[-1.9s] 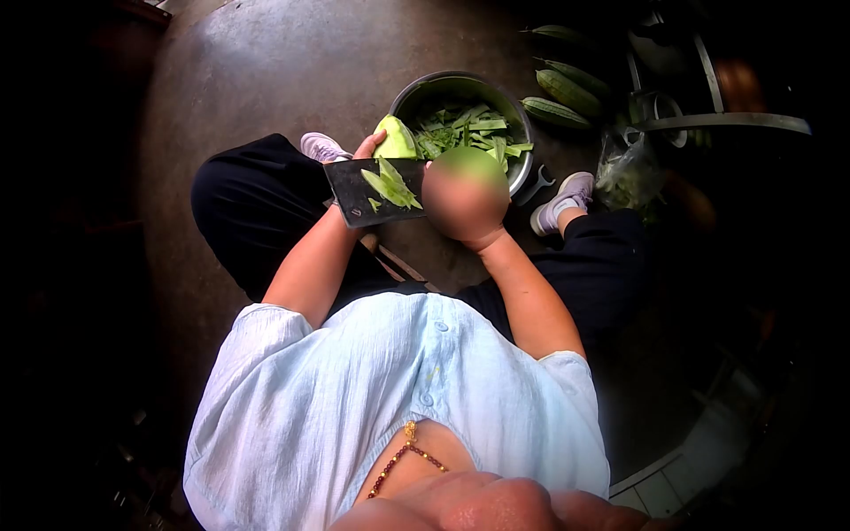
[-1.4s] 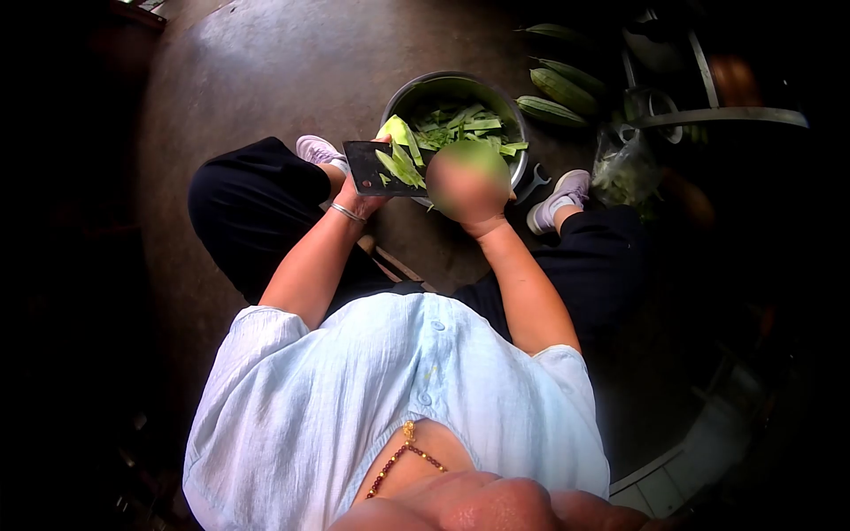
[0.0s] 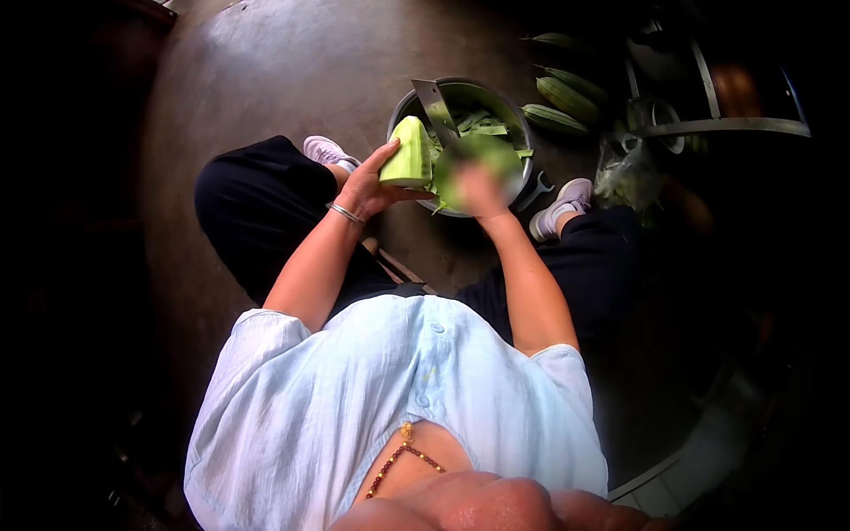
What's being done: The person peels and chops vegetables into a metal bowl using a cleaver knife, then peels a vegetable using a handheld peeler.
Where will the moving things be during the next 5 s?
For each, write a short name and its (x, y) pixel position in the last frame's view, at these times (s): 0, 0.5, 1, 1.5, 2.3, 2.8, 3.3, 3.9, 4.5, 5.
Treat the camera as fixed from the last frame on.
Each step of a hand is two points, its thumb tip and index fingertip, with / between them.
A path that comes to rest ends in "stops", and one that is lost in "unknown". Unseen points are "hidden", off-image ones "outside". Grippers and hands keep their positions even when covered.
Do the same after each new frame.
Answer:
cleaver with wooden handle: (437, 113) (386, 188) (388, 186) (383, 182) (395, 166) (426, 109) (378, 194) (391, 149) (423, 118) (383, 187)
tapered peeled gourd half: (408, 153) (397, 141) (398, 141) (401, 137) (410, 133) (408, 150) (397, 142) (406, 149) (404, 158) (397, 142)
left hand: (396, 138)/(423, 142) (383, 134)/(419, 152) (382, 138)/(408, 149) (385, 133)/(415, 142) (378, 144)/(410, 148) (394, 133)/(421, 140) (375, 131)/(412, 141) (396, 144)/(414, 148) (390, 137)/(418, 146) (378, 131)/(408, 142)
right hand: (449, 181)/(452, 171) (443, 175)/(439, 167) (444, 182)/(439, 169) (439, 181)/(434, 164) (447, 174)/(444, 159) (452, 177)/(455, 164) (440, 183)/(437, 174) (443, 182)/(448, 169) (454, 177)/(452, 163) (439, 185)/(432, 168)

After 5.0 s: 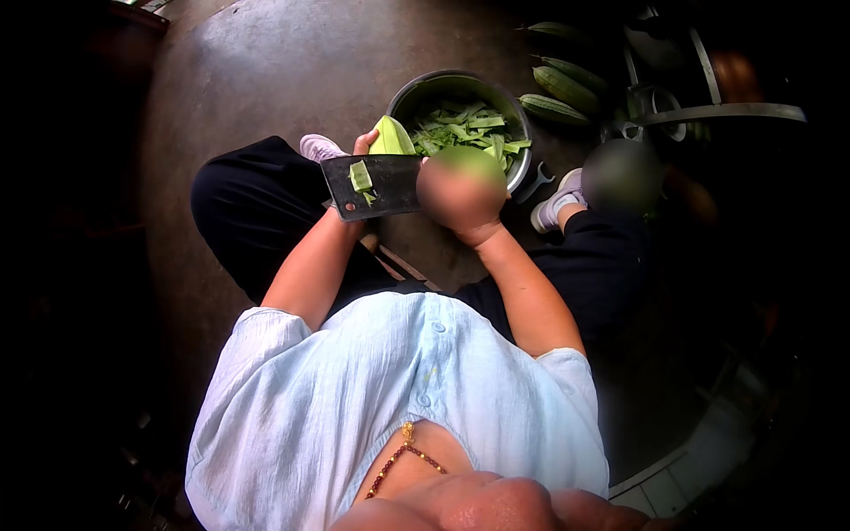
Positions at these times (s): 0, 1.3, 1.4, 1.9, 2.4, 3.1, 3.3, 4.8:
cleaver with wooden handle: (377, 185) (375, 185) (377, 185) (389, 157) (399, 134) (385, 181) (384, 186) (462, 143)
tapered peeled gourd half: (390, 138) (393, 135) (394, 136) (397, 159) (398, 174) (393, 136) (396, 136) (381, 154)
left hand: (371, 128)/(402, 138) (375, 128)/(407, 135) (376, 129)/(408, 139) (381, 138)/(409, 142) (388, 146)/(415, 151) (375, 130)/(405, 139) (380, 132)/(408, 143) (362, 131)/(416, 132)
right hand: (434, 181)/(426, 163) (436, 179)/(434, 166) (436, 180)/(433, 164) (452, 171)/(455, 159) (449, 176)/(452, 157) (442, 178)/(435, 161) (441, 180)/(433, 162) (484, 168)/(486, 162)

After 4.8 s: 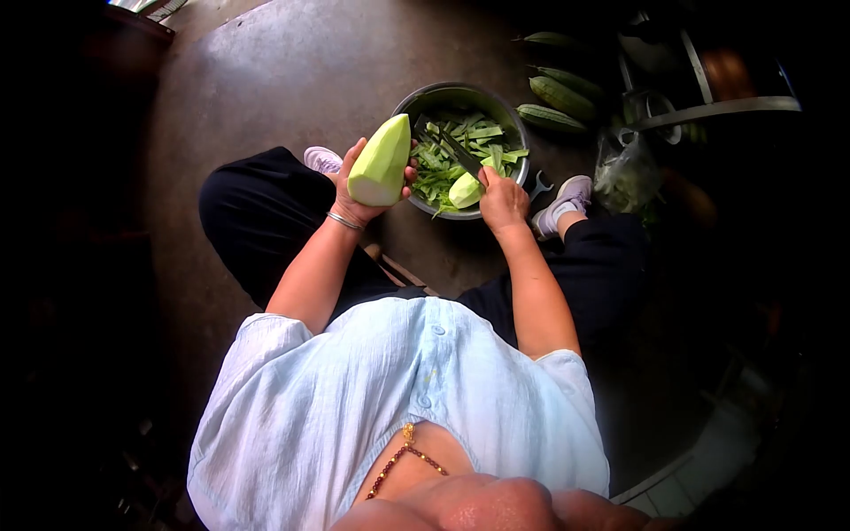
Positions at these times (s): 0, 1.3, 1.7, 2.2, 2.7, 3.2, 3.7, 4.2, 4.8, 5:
cleaver with wooden handle: (458, 150) (518, 172) (477, 89) (473, 22) (442, 24) (452, 24) outside (354, 1) (417, 12) (422, 10)
tapered peeled gourd half: (380, 161) (454, 138) (521, 134) (437, 23) (410, 24) (425, 29) (429, 22) (412, 20) (387, 14) (392, 17)
oblong peeled gourd half: (469, 187) (469, 187) (469, 187) (469, 187) (469, 187) (469, 187) (469, 187) (469, 187) (476, 177) (479, 172)
light blue peeler: (538, 187) (538, 187) (538, 187) (538, 187) (537, 190) (561, 103) (475, 9) (396, 36) (370, 31) (367, 31)
left hand: (362, 139)/(413, 140) (438, 109)/(469, 113) (524, 97)/(542, 118) outside/(450, 1) outside/(419, 8) (414, 1)/(437, 14) outside/(439, 4) outside/(419, 1) outside outside
right hand: (479, 174)/(481, 168) (529, 209)/(528, 208) (543, 189)/(555, 160) (572, 155)/(572, 161) (527, 209)/(531, 208) (552, 113)/(553, 118) (471, 59)/(480, 56) (466, 64)/(459, 78) (451, 187)/(497, 187) (456, 175)/(503, 186)

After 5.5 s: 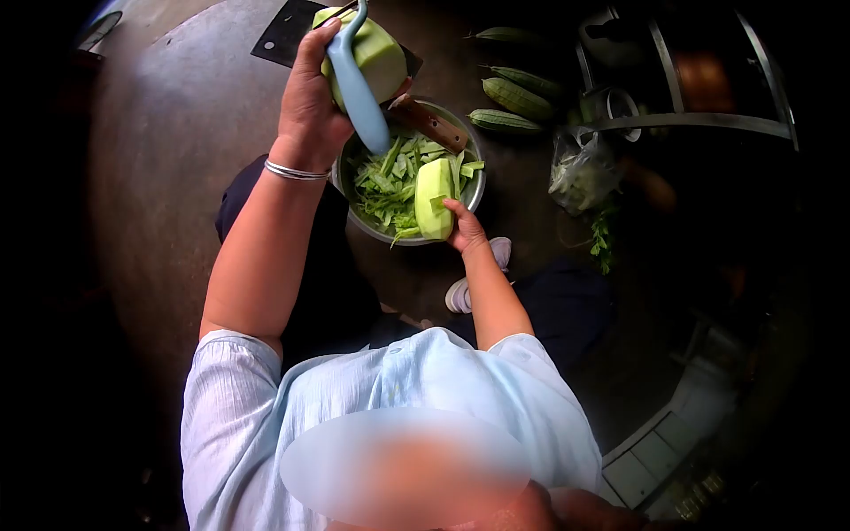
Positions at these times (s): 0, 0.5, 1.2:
tapered peeled gourd half: (369, 58) (393, 54) (357, 49)
oblong peeled gourd half: (434, 198) (457, 185) (512, 163)
light blue peeler: (353, 82) (383, 80) (358, 81)
left hand: (334, 24)/(364, 23) (359, 19)/(384, 22) (332, 27)/(358, 33)
right hand: (448, 198)/(436, 193) (460, 184)/(450, 178) (536, 163)/(505, 153)

